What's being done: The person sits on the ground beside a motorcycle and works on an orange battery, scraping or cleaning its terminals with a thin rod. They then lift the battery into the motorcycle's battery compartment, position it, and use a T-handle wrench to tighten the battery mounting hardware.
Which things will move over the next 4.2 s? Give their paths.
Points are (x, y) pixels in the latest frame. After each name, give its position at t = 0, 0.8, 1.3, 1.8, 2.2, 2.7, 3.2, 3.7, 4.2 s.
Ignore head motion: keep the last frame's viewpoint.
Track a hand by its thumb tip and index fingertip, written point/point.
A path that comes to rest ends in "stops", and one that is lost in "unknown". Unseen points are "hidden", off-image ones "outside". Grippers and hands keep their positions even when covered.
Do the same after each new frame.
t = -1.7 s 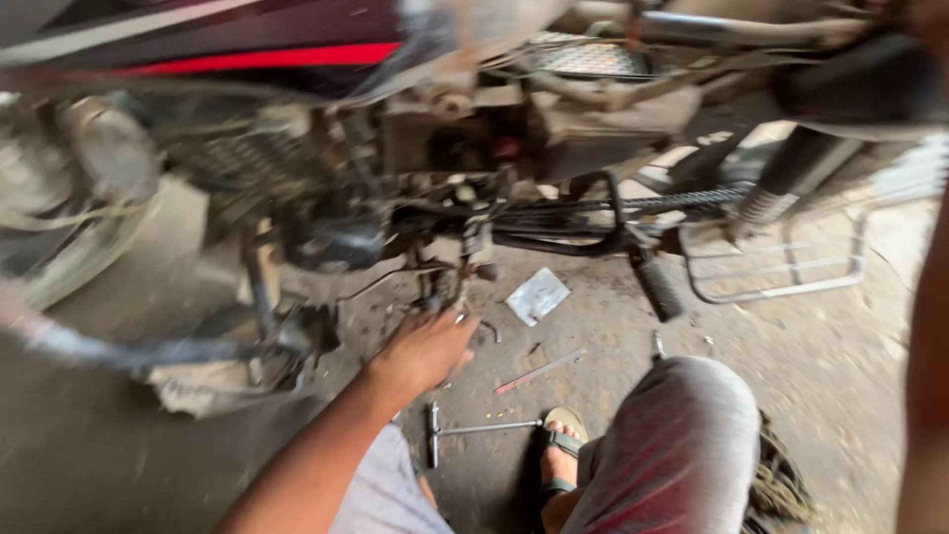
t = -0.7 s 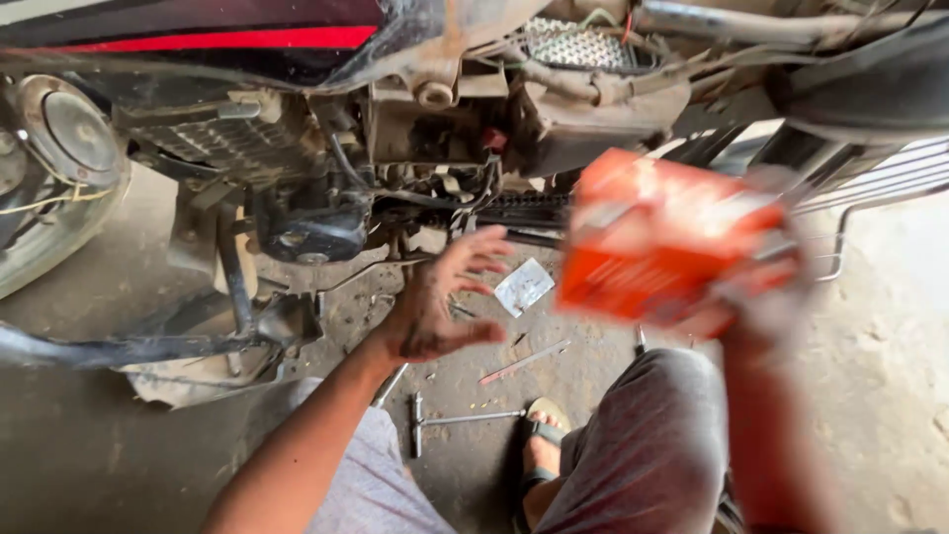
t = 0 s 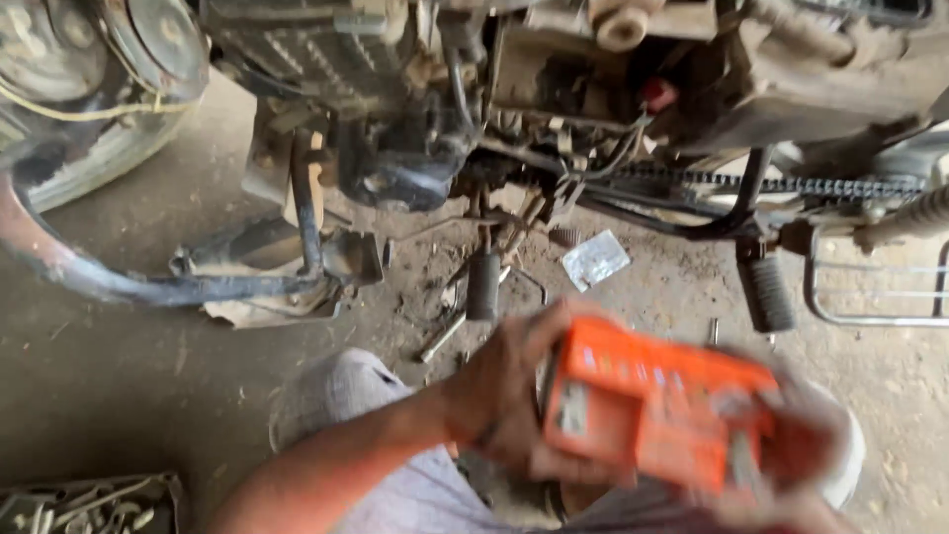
orange motorcycle battery: (660, 408) (560, 390) (587, 303) (572, 324) (532, 279) (522, 243) (556, 232) (576, 240) (581, 234)
thin hacksaw blade: hidden hidden hidden hidden (531, 432) (593, 231) (641, 232) (622, 268) (699, 345)
left hand: (601, 477)/(609, 335) (536, 454)/(543, 349) (586, 382)/(550, 295) (569, 381)/(526, 288) (548, 313)/(489, 250) (547, 275)/(488, 228) (578, 275)/(528, 226) (596, 274)/(542, 230) (593, 272)/(541, 224)
right hand: (723, 437)/(738, 351) (655, 477)/(666, 333) (563, 311)/(559, 303) (533, 371)/(527, 364) (563, 418)/(551, 409) (611, 246)/(614, 235) (658, 246)/(654, 242) (630, 281)/(632, 275) (596, 283)/(598, 279)

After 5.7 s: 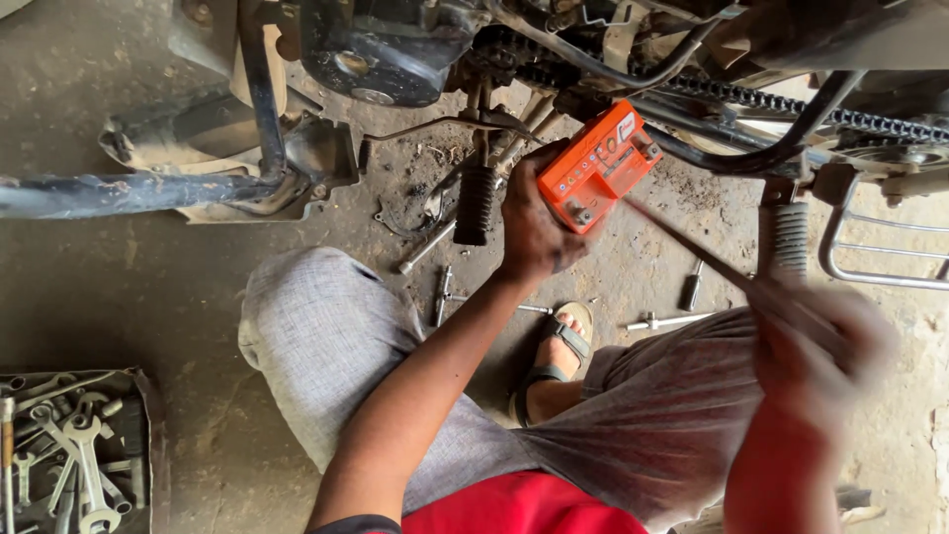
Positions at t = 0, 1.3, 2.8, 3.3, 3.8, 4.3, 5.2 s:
orange motorcycle battery: (598, 168) (606, 168) (605, 162) (597, 152) (623, 248) (639, 334) (661, 342)
thin hacksaw blade: (718, 266) (715, 303) (716, 294) (738, 294) (818, 309) (853, 335) (870, 367)
left hand: (609, 224)/(557, 158) (615, 213)/(560, 158) (610, 203)/(557, 163) (613, 198)/(562, 151) (625, 273)/(607, 213) (648, 344)/(635, 281) (677, 354)/(628, 282)
right hand: (772, 305)/(759, 288) (610, 229)/(611, 219) (616, 225)/(613, 214) (637, 223)/(639, 216) (676, 274)/(668, 270) (677, 311)/(661, 287) (698, 301)/(691, 279)

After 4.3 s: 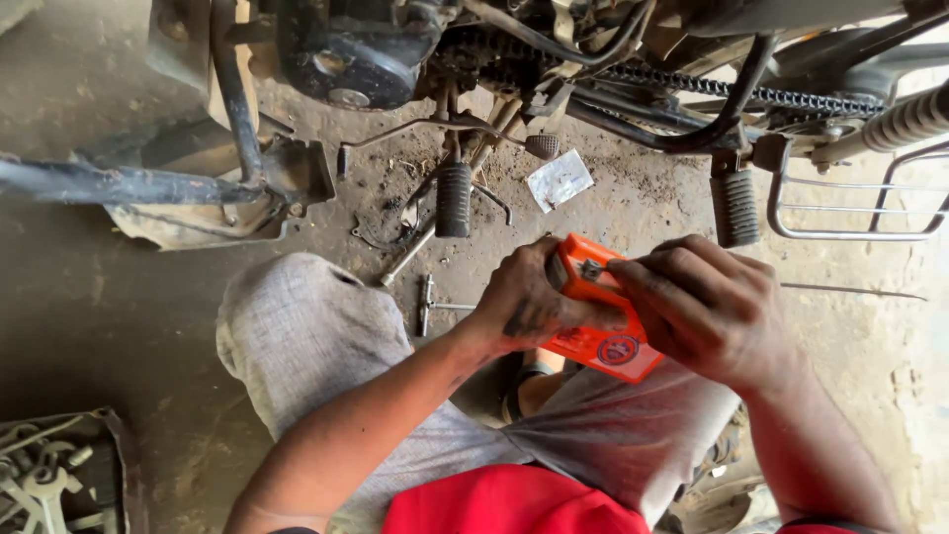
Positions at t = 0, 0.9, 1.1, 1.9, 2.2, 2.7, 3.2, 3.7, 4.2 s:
orange motorcycle battery: (605, 314) (627, 321) stops
thin hacksaw blade: (789, 286) (809, 316) (813, 322) (793, 331) (792, 338) (794, 329) (796, 321) stops
left hand: (614, 322)/(597, 265) (642, 329)/(592, 269) (648, 331)/(584, 272) (640, 330)/(576, 272) (640, 326)/(579, 270) (638, 327)/(580, 264) (645, 331)/(582, 266) (646, 337)/(580, 269) (647, 331)/(586, 275)
right hand: (635, 284)/(617, 262) (655, 275)/(645, 254) (654, 292)/(644, 266) (658, 299)/(637, 272) (658, 294)/(639, 264) (654, 297)/(633, 267) (660, 298)/(638, 269) (656, 305)/(640, 288) (664, 295)/(644, 275)

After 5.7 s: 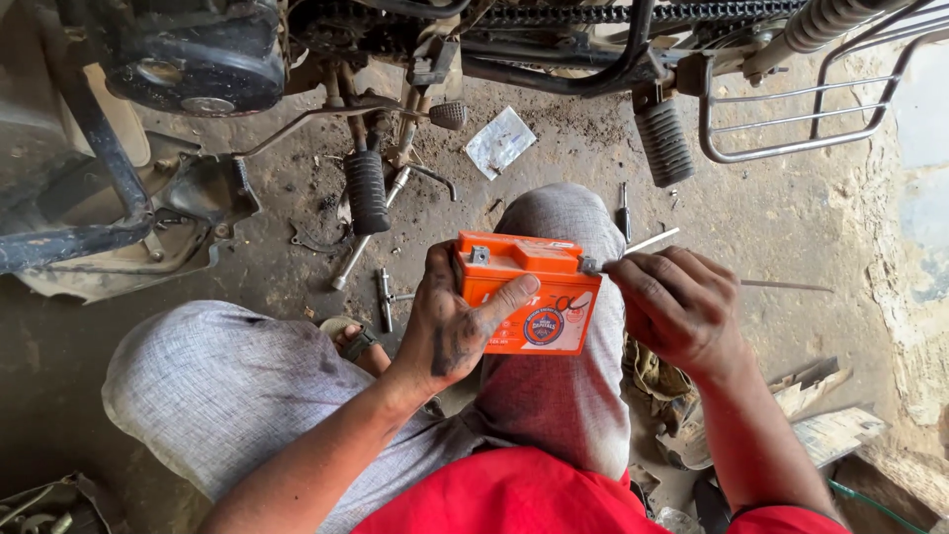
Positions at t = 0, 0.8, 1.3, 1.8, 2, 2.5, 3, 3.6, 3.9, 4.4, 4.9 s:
orange motorcycle battery: (531, 294) (526, 288) (522, 291) (521, 288) (521, 285) (517, 288) (520, 287) (540, 294) (557, 306) (555, 298) (548, 299)
thin hacksaw blade: (749, 283) (745, 278) (736, 274) (735, 270) (729, 277) (721, 276) (724, 271) (747, 351) (758, 393) (621, 301) (747, 341)
left hand: (525, 284)/(486, 254) (516, 273)/(492, 251) (515, 275)/(496, 252) (514, 274)/(485, 249) (513, 273)/(483, 249) (511, 276)/(480, 250) (513, 278)/(480, 252) (540, 327)/(484, 254) (557, 344)/(506, 276) (562, 329)/(513, 278) (564, 330)/(508, 279)
right hand: (627, 271)/(616, 263) (629, 266)/(608, 256) (623, 261)/(604, 251) (621, 277)/(590, 251) (619, 272)/(592, 250) (623, 253)/(607, 247) (615, 263)/(598, 247) (686, 286)/(675, 286) (675, 296)/(670, 292) (632, 302)/(636, 295) (617, 296)/(638, 293)

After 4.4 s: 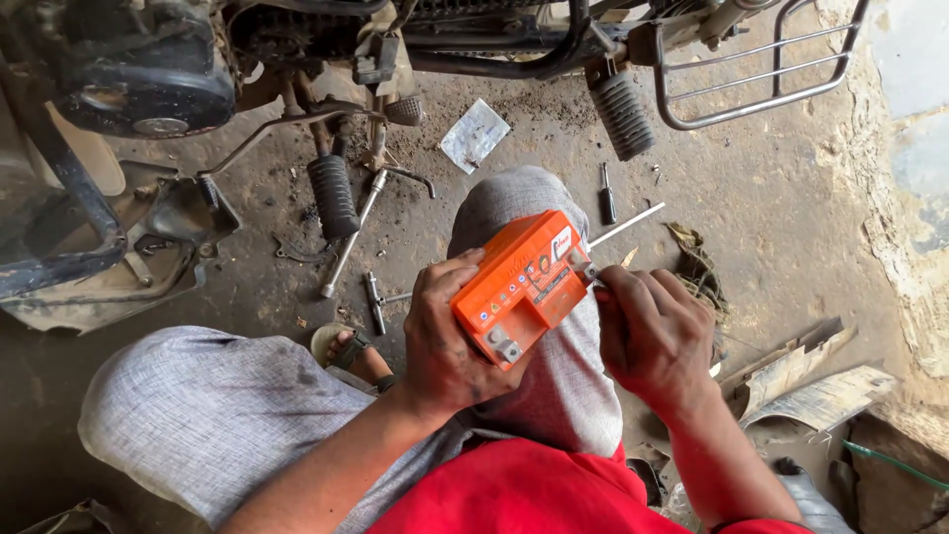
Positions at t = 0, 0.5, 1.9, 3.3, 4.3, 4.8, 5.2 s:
thin hacksaw blade: (596, 283) (729, 313) hidden (727, 285) (735, 308) (734, 293) (739, 301)
right hand: (608, 283)/(609, 276) (593, 279)/(614, 274) stops

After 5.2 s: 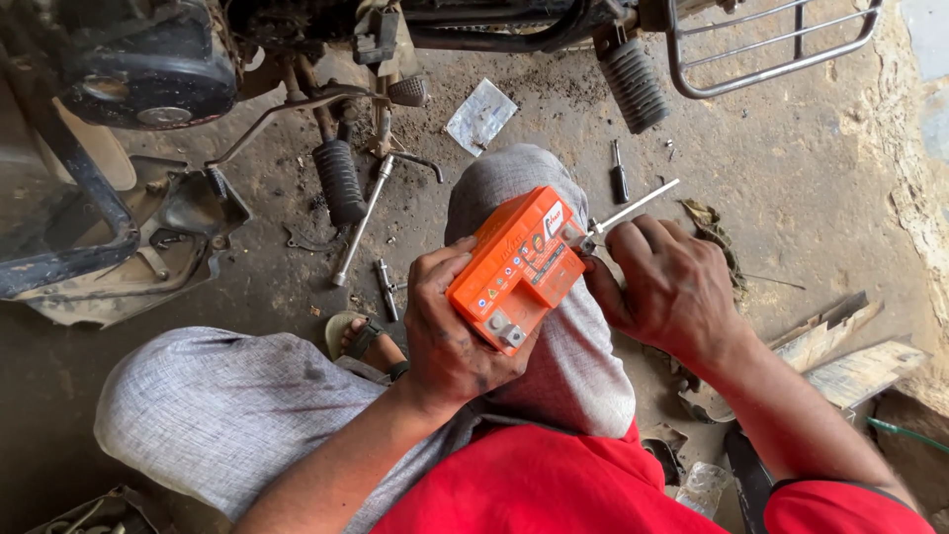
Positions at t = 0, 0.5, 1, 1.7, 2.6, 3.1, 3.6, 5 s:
orange motorcycle battery: (516, 268) (519, 269) (519, 271) (520, 269) (525, 235) (531, 216) stops
thin hacksaw blade: (749, 276) (749, 254) (746, 252) (742, 250) (701, 301) (690, 287) (692, 283) (706, 315)
left hand: (542, 299)/(471, 261) (543, 301)/(471, 260) (541, 302)/(469, 257) (544, 301)/(470, 257) (543, 295)/(460, 231) (558, 297)/(473, 224) stops
right hand: (591, 262)/(624, 253) (595, 262)/(627, 254) (593, 261)/(619, 251) (595, 263)/(622, 252) (530, 329)/(579, 300) (537, 304)/(557, 274) (541, 296)/(576, 298) (536, 299)/(584, 298)

